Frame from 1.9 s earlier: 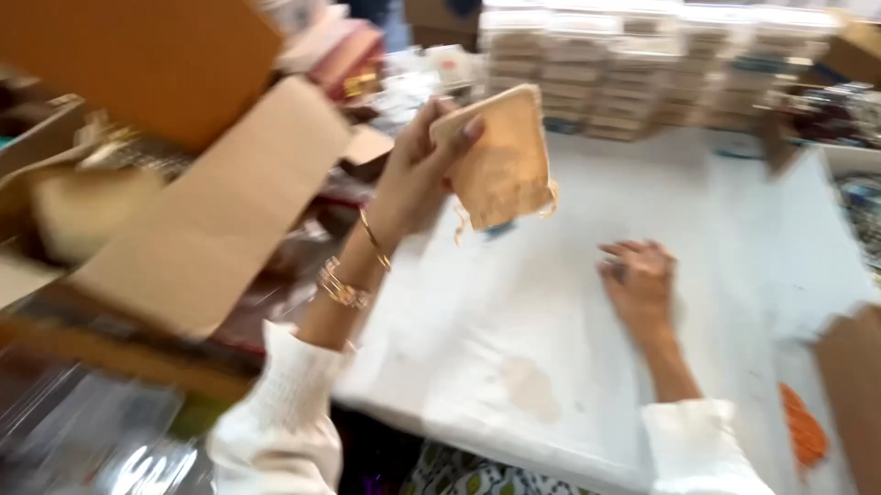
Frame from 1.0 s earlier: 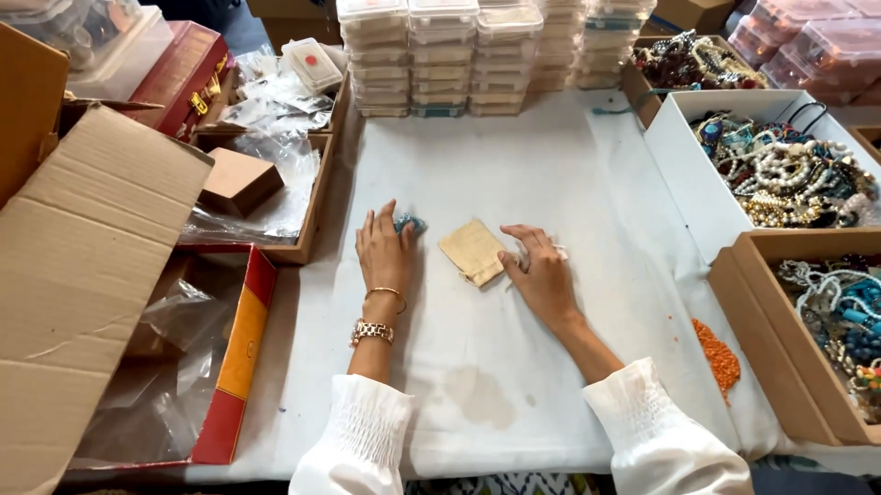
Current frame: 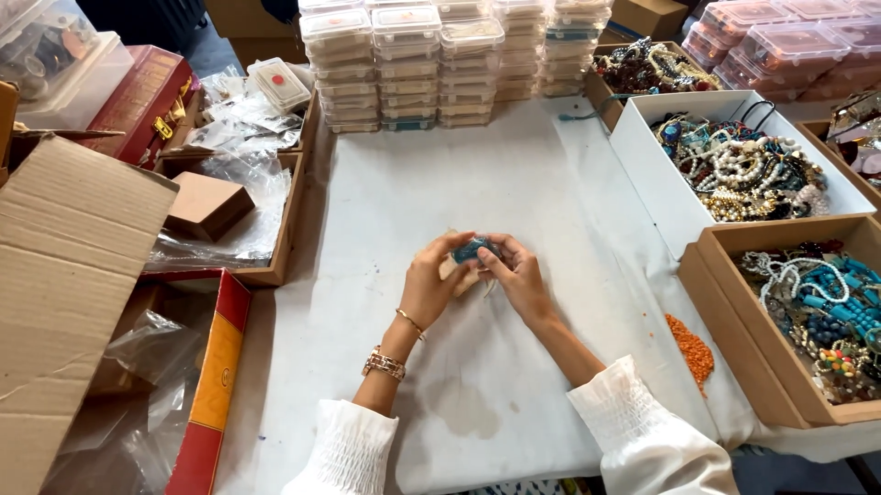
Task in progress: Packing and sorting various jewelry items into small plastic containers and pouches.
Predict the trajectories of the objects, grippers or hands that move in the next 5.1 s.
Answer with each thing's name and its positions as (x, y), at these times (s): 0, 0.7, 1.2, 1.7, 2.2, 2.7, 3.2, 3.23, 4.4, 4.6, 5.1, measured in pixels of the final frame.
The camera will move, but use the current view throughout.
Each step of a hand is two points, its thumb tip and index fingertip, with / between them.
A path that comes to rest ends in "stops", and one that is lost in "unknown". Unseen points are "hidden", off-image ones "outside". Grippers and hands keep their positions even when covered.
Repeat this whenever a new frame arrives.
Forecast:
beige drawstring pouch: (468, 276) (468, 276) (446, 249) (429, 245) (413, 231) (416, 230) (442, 271) (440, 274) (434, 256) stops
small packet of blue beads: (472, 250) (468, 254) (483, 232) (475, 245) (470, 248) (470, 254) (490, 240) (487, 242) (458, 266) stops
left hand: (473, 262)/(469, 233) (457, 249)/(452, 243) (474, 278)/(458, 261) (446, 246)/(438, 248) (460, 251)/(453, 252) (460, 252)/(454, 252) (473, 262)/(462, 237) (475, 262)/(463, 239) (447, 281)/(435, 276) (440, 256)/(431, 258) (450, 259)/(442, 253)
right hand: (483, 249)/(477, 238) (481, 250)/(480, 233) (502, 233)/(500, 224) (496, 243)/(494, 235) (477, 247)/(476, 230) (472, 260)/(472, 245) (510, 237)/(517, 222) (508, 239)/(515, 222) (467, 273)/(462, 258) (470, 272)/(466, 254) (474, 270)/(470, 261)

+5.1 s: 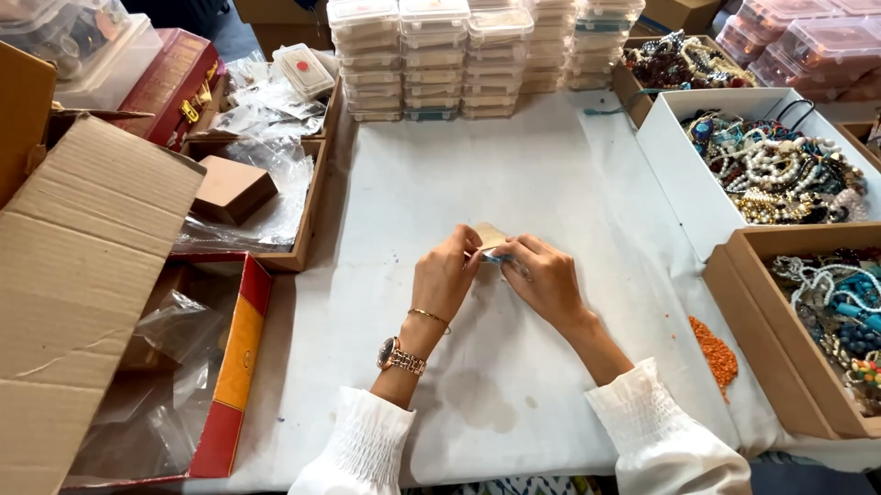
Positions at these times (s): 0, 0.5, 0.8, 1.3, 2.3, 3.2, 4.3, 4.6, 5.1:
beige drawstring pouch: (487, 237) (486, 235) (476, 236) (480, 235) (479, 243) (485, 250) (486, 242) (486, 250) (483, 257)
small packet of blue beads: (493, 256) (494, 258) (494, 259) (487, 251) (485, 253) (488, 252) (486, 231) hidden hidden
left hand: (480, 249)/(472, 243) (482, 252)/(476, 245) (481, 254)/(480, 248) (477, 244)/(469, 240) (472, 246)/(464, 241) (468, 247)/(466, 241) (489, 247)/(481, 226) (485, 241)/(484, 229) (486, 241)/(485, 235)
right hand: (504, 261)/(501, 252) (505, 262)/(502, 258) (502, 266)/(502, 259) (499, 260)/(488, 243) (491, 256)/(493, 238) (494, 270)/(492, 239) (503, 245)/(504, 233) (491, 258)/(504, 234) (489, 259)/(496, 242)

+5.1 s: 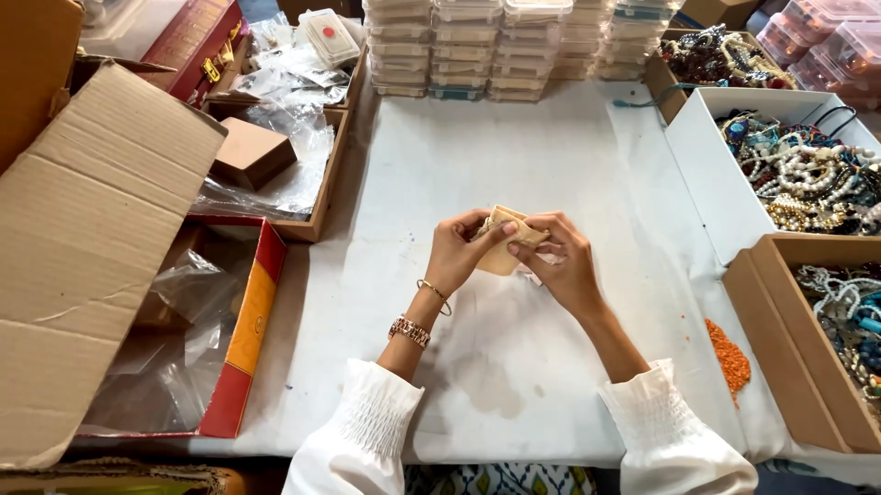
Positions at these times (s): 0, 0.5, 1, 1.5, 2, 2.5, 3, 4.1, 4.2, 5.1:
beige drawstring pouch: (505, 242) (504, 251) (502, 248) (530, 223) (524, 227) (521, 237) (514, 237) (523, 224) (543, 232) (522, 224)
left hand: (511, 225)/(509, 220) (513, 233)/(508, 226) (512, 235)/(509, 231) (513, 226)/(505, 197) (498, 215)/(506, 217) (504, 218)/(503, 218) (501, 216)/(499, 207) (510, 231)/(503, 220) (522, 245)/(513, 227) (521, 238)/(517, 229)
right hand: (512, 244)/(520, 228) (516, 252)/(516, 236) (500, 263)/(500, 241) (536, 229)/(534, 219) (528, 237)/(535, 213) (525, 246)/(525, 226) (523, 239)/(521, 220) (546, 223)/(547, 214) (561, 216)/(565, 204) (543, 224)/(539, 220)

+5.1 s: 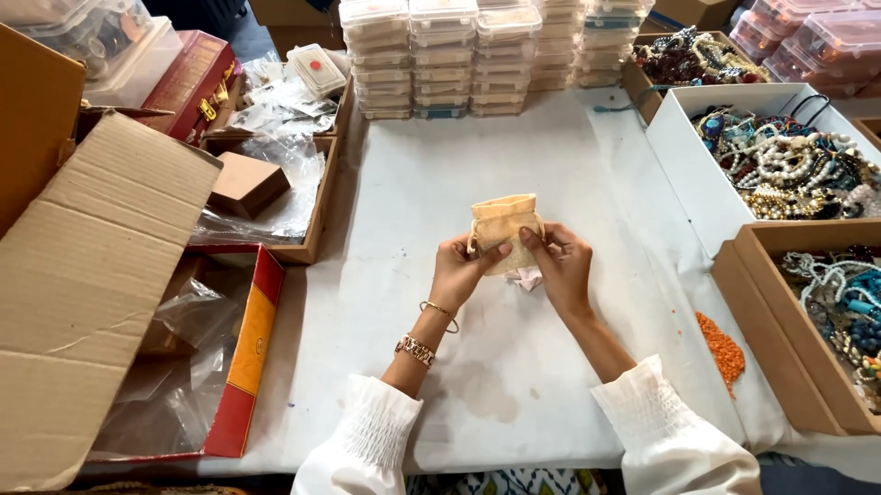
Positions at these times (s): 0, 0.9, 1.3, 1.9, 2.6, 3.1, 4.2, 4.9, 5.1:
beige drawstring pouch: (505, 232) (512, 246) (502, 242) (459, 217) (435, 246) stops
pinch of orange beads: hidden hidden hidden hidden hidden (727, 344) hidden (482, 292) (474, 294)
left hand: (507, 247)/(504, 238) (468, 225)/(486, 212) (499, 247)/(496, 228) (462, 231)/(458, 215) (487, 242)/(483, 219) (503, 240)/(509, 227) (485, 249)/(531, 244) (475, 246)/(511, 233) (468, 243)/(507, 229)
right hand: (527, 231)/(524, 228) (543, 238)/(532, 232) (541, 232)/(525, 211) (529, 235)/(535, 206) (609, 252)/(604, 242) (747, 356)/(744, 357) (506, 296)/(509, 293) (495, 270)/(500, 258) (542, 237)/(545, 224)

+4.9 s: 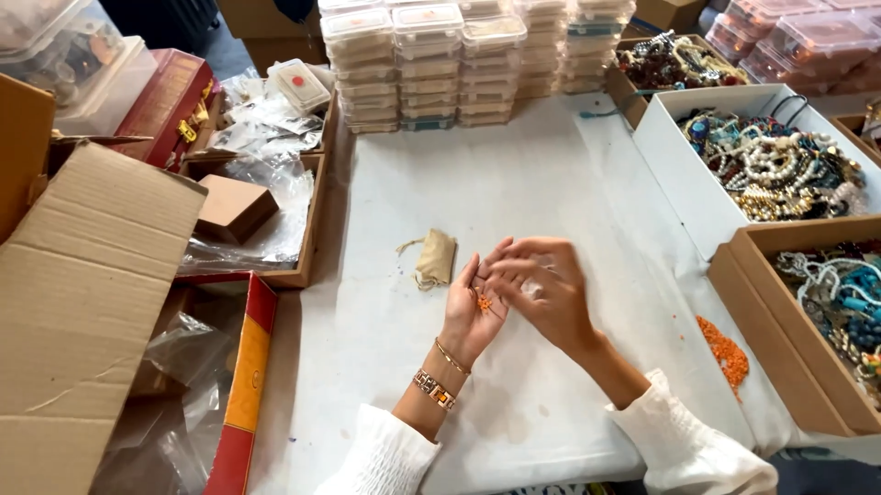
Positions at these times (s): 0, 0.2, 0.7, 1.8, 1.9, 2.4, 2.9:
beige drawstring pouch: (435, 258) (435, 258) (435, 258) (438, 260) (438, 259) (430, 253) (403, 256)
crumpled pale pink cloth: (534, 279) (534, 279) (534, 279) (534, 272) (533, 277) (525, 277) (509, 264)
left hand: (473, 256)/(510, 240) (468, 253)/(507, 237) (612, 269)/(762, 267) (430, 253)/(406, 232) (438, 266)/(423, 240) (426, 264)/(416, 239) outside/(568, 413)
right hand: (499, 281)/(504, 269) (545, 245)/(547, 232) (524, 245)/(524, 236) (536, 269)/(525, 258) (536, 269)/(525, 263) (517, 290)/(514, 274) (507, 265)/(499, 257)

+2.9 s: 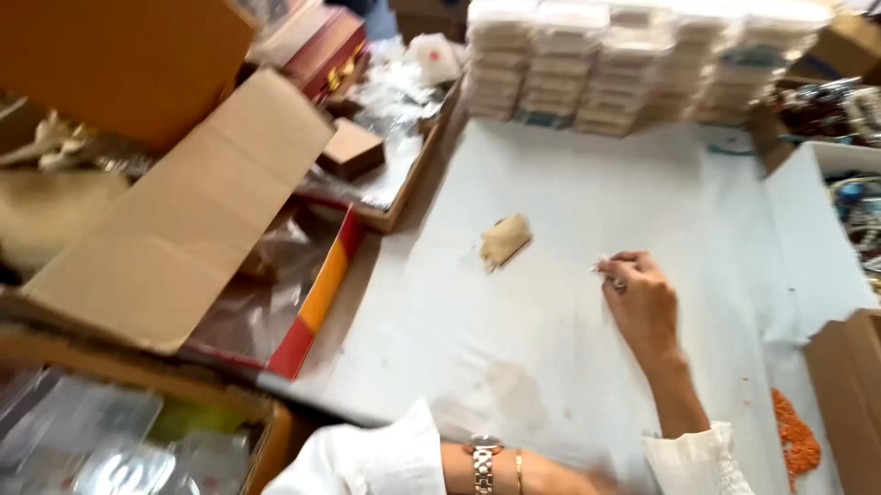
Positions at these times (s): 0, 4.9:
left hand: outside/(625, 435) outside

